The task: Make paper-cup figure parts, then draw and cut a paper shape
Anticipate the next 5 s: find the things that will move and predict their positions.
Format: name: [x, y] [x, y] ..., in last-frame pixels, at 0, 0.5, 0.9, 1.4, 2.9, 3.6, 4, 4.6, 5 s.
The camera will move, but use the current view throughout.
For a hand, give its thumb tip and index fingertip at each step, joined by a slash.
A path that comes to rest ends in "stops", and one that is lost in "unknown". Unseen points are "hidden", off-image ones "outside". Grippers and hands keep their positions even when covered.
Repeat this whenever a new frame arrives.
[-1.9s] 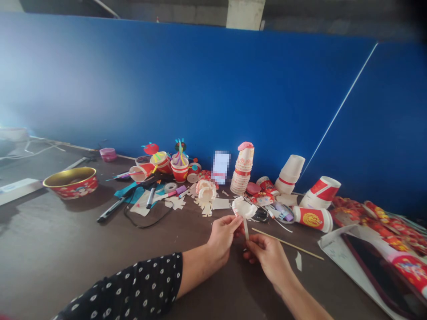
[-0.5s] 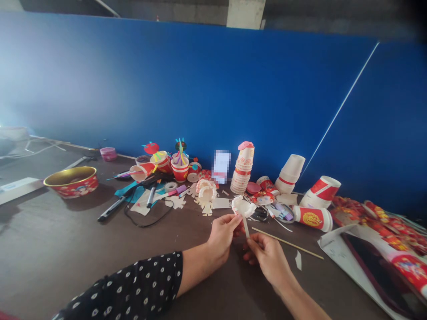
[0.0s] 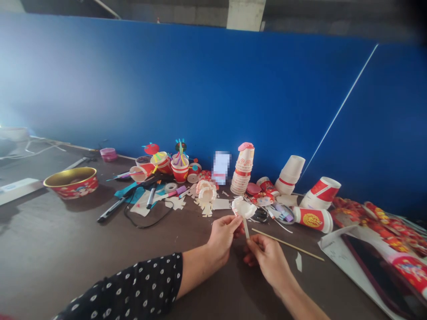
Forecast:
left hand: [245, 216]/[243, 226] [244, 216]/[243, 226] [244, 218]/[242, 225] [244, 218]/[242, 226] [247, 219]/[244, 230] [253, 228]/[248, 234] [250, 222]/[245, 231] [254, 228]/[251, 236] [253, 229]/[252, 230]

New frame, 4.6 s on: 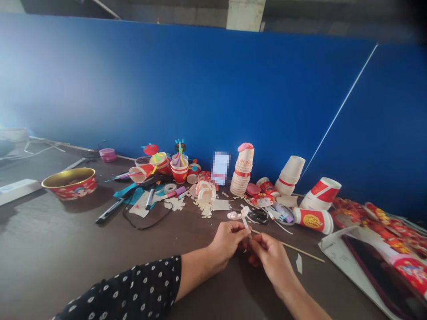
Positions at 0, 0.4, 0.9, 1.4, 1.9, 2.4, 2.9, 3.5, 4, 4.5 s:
left hand: [254, 229]/[251, 237] [253, 231]/[252, 232] [252, 231]/[250, 221] [252, 232]/[251, 225] [254, 234]/[249, 233] [252, 232]/[251, 225] [254, 234]/[247, 232] [254, 234]/[246, 234] stops

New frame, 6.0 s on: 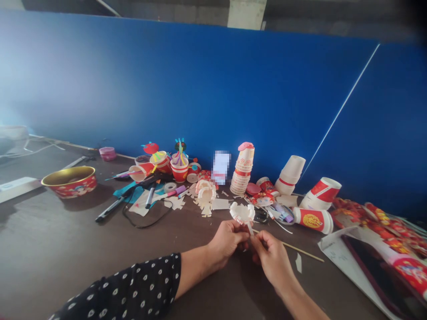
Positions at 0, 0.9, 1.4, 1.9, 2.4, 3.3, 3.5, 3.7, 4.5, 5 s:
left hand: [252, 237]/[252, 236] [253, 236]/[254, 232] [255, 247]/[257, 233] [255, 246]/[252, 240] [255, 244]/[250, 240] [254, 237]/[251, 230] [254, 238]/[252, 227] [254, 234]/[250, 232] [253, 230]/[246, 231] [253, 229]/[246, 226]
right hand: [250, 234]/[253, 249] [249, 235]/[251, 250] [251, 234]/[252, 250] [251, 234]/[252, 252] [253, 231]/[248, 244] [250, 238]/[248, 239] [251, 237]/[250, 240] [251, 238]/[251, 241] [250, 237]/[246, 234] [249, 236]/[247, 238]

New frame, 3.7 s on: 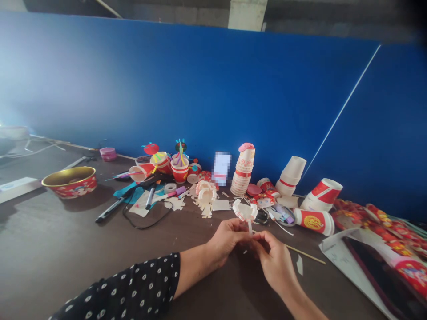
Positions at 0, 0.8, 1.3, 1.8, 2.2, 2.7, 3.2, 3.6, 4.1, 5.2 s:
left hand: [255, 236]/[250, 234] [254, 231]/[247, 232] [254, 230]/[247, 228] [254, 229]/[246, 227] [253, 230]/[246, 229] [256, 235]/[251, 233] [250, 234]/[249, 233] [251, 228]/[247, 228] [255, 234]/[249, 229] [262, 244]/[255, 239]
right hand: [252, 239]/[251, 242] [250, 238]/[246, 235] [249, 238]/[248, 239] [250, 236]/[247, 240] [249, 236]/[248, 244] [251, 235]/[251, 248] [252, 236]/[253, 248] [252, 236]/[256, 250] [254, 234]/[259, 251] [253, 235]/[253, 252]

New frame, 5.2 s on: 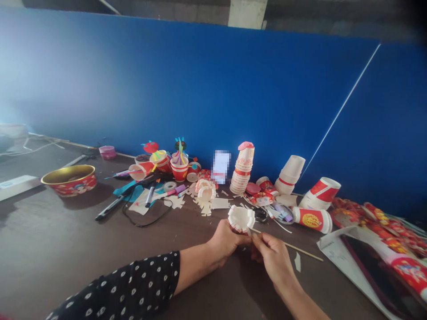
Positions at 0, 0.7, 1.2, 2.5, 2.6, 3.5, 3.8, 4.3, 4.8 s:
left hand: [260, 241]/[254, 236] [252, 236]/[245, 235] [254, 232]/[248, 232] [254, 232]/[248, 227] stops
right hand: [252, 232]/[252, 250] [250, 235]/[248, 236] [250, 235]/[248, 238] [250, 233]/[253, 245] stops

